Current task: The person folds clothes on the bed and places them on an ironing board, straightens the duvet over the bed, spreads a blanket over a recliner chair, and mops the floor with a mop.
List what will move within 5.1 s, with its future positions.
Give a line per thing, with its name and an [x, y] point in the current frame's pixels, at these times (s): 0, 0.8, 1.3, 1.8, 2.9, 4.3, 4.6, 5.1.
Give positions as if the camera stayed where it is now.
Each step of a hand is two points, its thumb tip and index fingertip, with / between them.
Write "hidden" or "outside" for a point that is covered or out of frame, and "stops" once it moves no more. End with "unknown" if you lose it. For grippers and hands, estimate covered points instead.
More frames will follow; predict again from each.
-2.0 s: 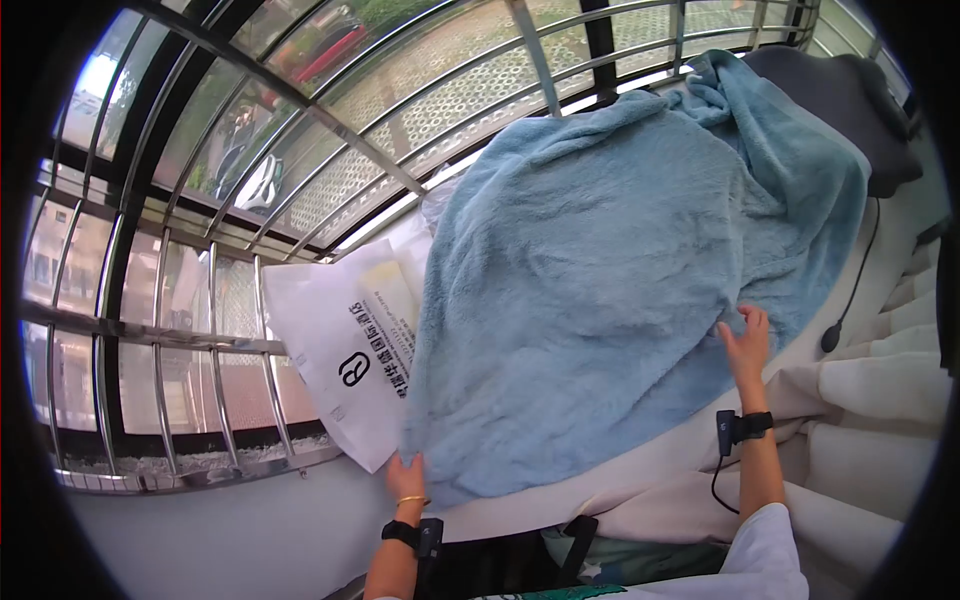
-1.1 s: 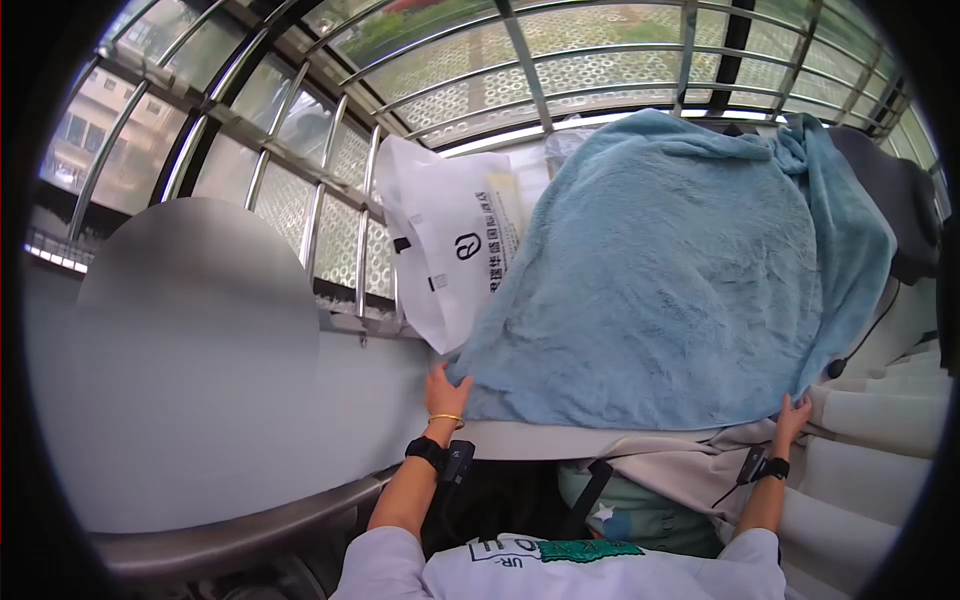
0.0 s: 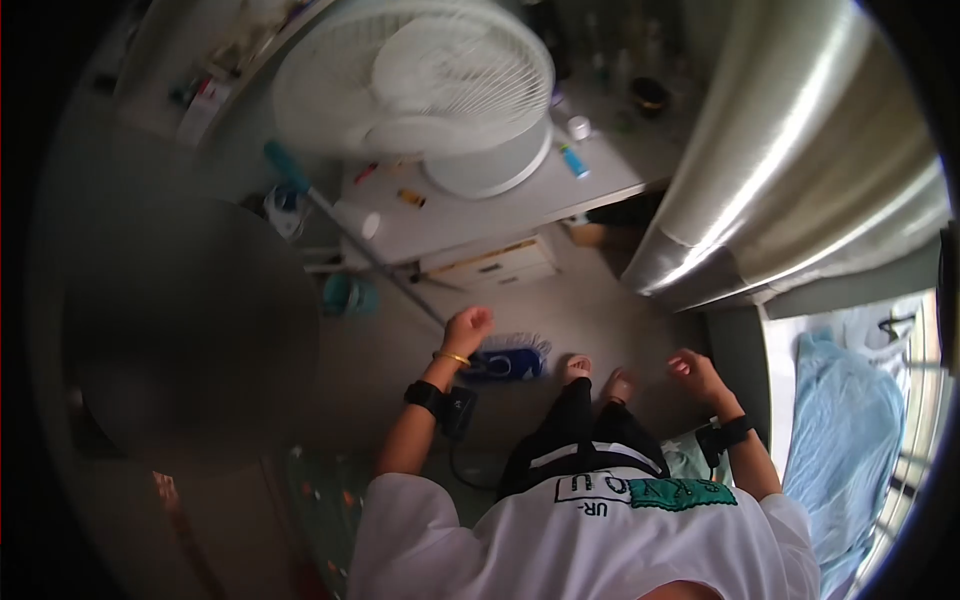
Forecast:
blue flat mop with metal handle: [502, 361] [440, 372] [492, 378] [556, 383] [504, 340] [435, 389] [528, 390] [559, 415]
left hand: [489, 319]/[486, 312] [319, 214]/[325, 210] unknown
right hand: [674, 366]/[674, 357] [490, 408]/[493, 407] unknown

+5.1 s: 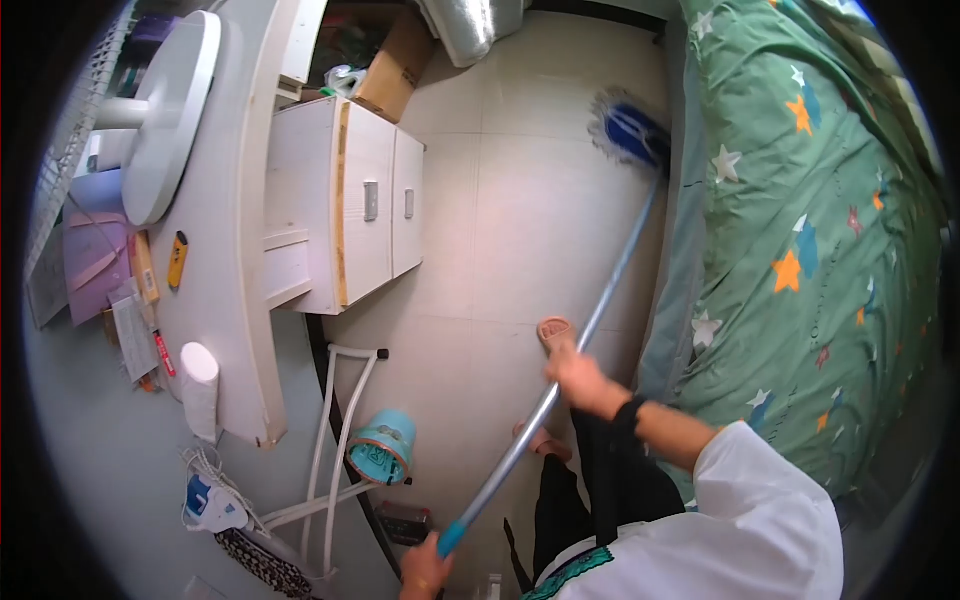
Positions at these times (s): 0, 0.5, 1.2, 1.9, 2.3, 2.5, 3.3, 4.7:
blue flat mop with metal handle: [639, 138] [606, 240] [412, 155] [393, 510] [294, 463] [307, 469] [483, 535] [489, 577]
left hand: [452, 556]/[438, 544] outside [487, 540]/[474, 538] outside outside outside outside outside
right hand: [561, 379]/[556, 376] [531, 472]/[526, 470] [482, 333]/[481, 336] [471, 585]/[468, 584] [388, 516]/[388, 516] [405, 519]/[402, 519] outside outside

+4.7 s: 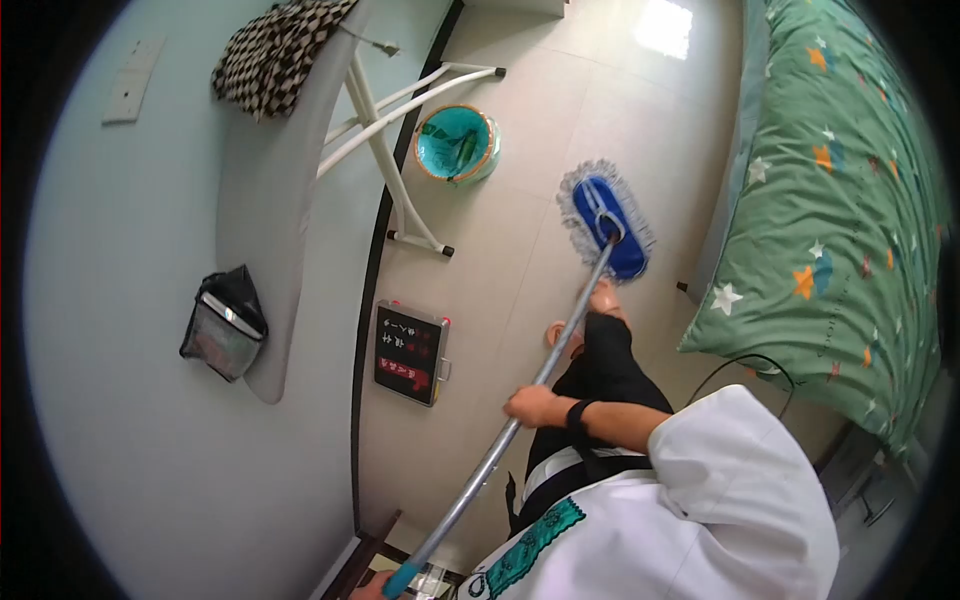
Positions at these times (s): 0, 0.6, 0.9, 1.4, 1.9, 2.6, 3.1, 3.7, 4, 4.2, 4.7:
blue flat mop with metal handle: [609, 226] [605, 165] [505, 208] [388, 211] [396, 176] [381, 147] [439, 217] [391, 184] [441, 212] [460, 231] [480, 163]
teal waste bin: [458, 145] [458, 145] [458, 145] [458, 145] [458, 145] [458, 145] [458, 145] [458, 145] [458, 145] [458, 145] [553, 68]
left hand: [400, 588]/[394, 567] [434, 470]/[431, 445] [428, 591]/[418, 579] [368, 574]/[348, 556] [316, 512]/[304, 482] [353, 451]/[343, 429] [495, 576]/[482, 560] [518, 520]/[509, 505] [507, 516]/[497, 504] [499, 472]/[486, 459] [518, 236]/[502, 237]
right hand: [527, 408]/[522, 406] [575, 299]/[571, 298] [501, 394]/[497, 394] [400, 363]/[396, 364] [415, 301]/[409, 301] [398, 257]/[397, 261] [518, 402]/[516, 403] [477, 331]/[479, 328] [520, 411]/[520, 412] [525, 421]/[514, 421] [570, 78]/[572, 90]

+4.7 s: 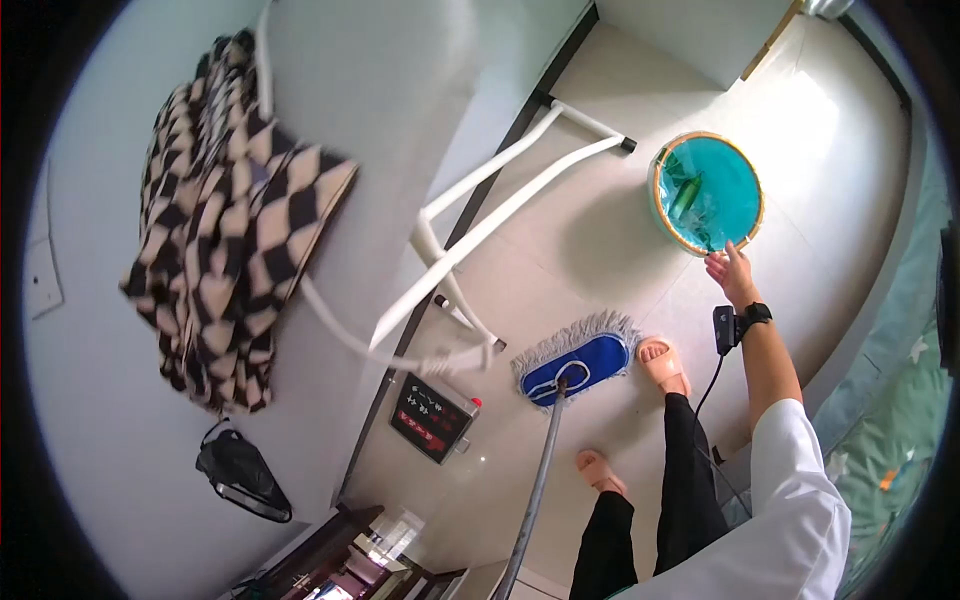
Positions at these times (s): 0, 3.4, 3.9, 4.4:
blue flat mop with metal handle: [571, 372] [583, 548] [627, 593] outside
teal waste bin: [706, 193] hidden [643, 96] [643, 96]
left hand: [574, 531]/[559, 510] outside unknown
right hand: [727, 238]/[720, 248] [537, 578]/[534, 575] unknown

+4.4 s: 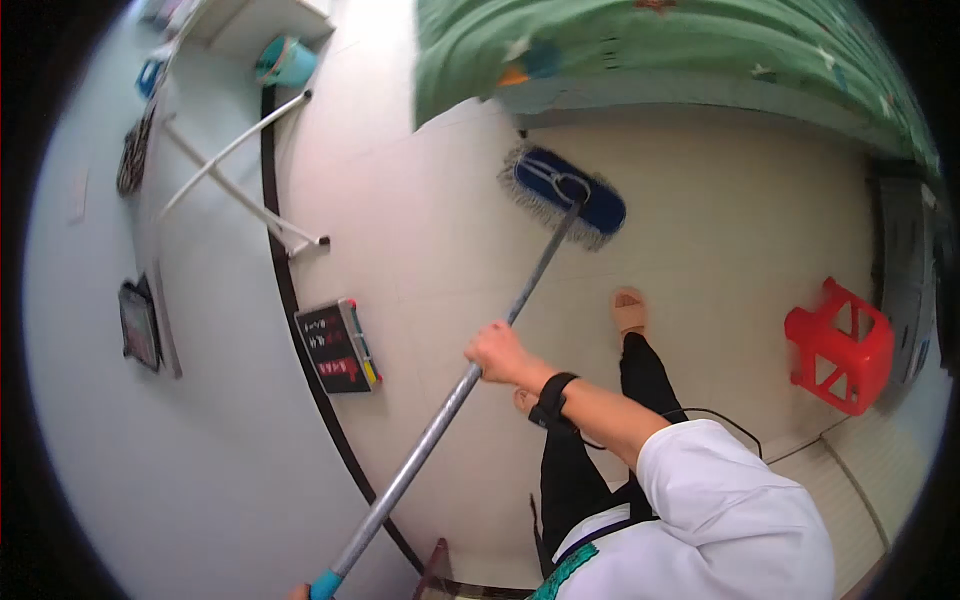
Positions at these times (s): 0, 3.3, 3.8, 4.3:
blue flat mop with metal handle: [570, 190] hidden hidden [917, 289]

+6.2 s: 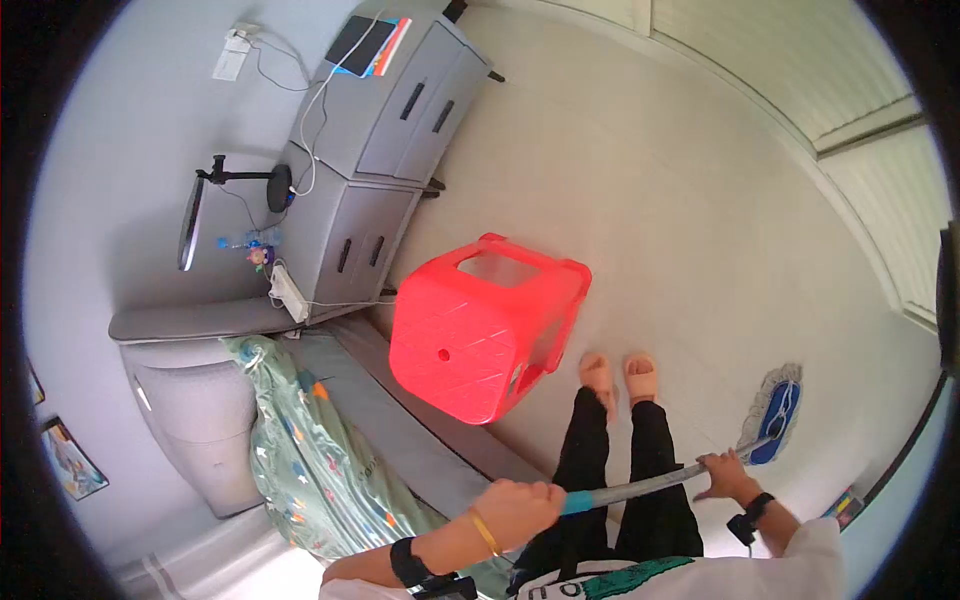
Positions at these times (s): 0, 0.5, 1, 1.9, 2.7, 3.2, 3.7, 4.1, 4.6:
blue flat mop with metal handle: [774, 421] [742, 333] [775, 170] [755, 7] outside outside outside outside outside
left hand: [542, 509]/[544, 495] [160, 470]/[141, 467] unknown
right hand: [697, 498]/[701, 462] [529, 452]/[532, 436] unknown

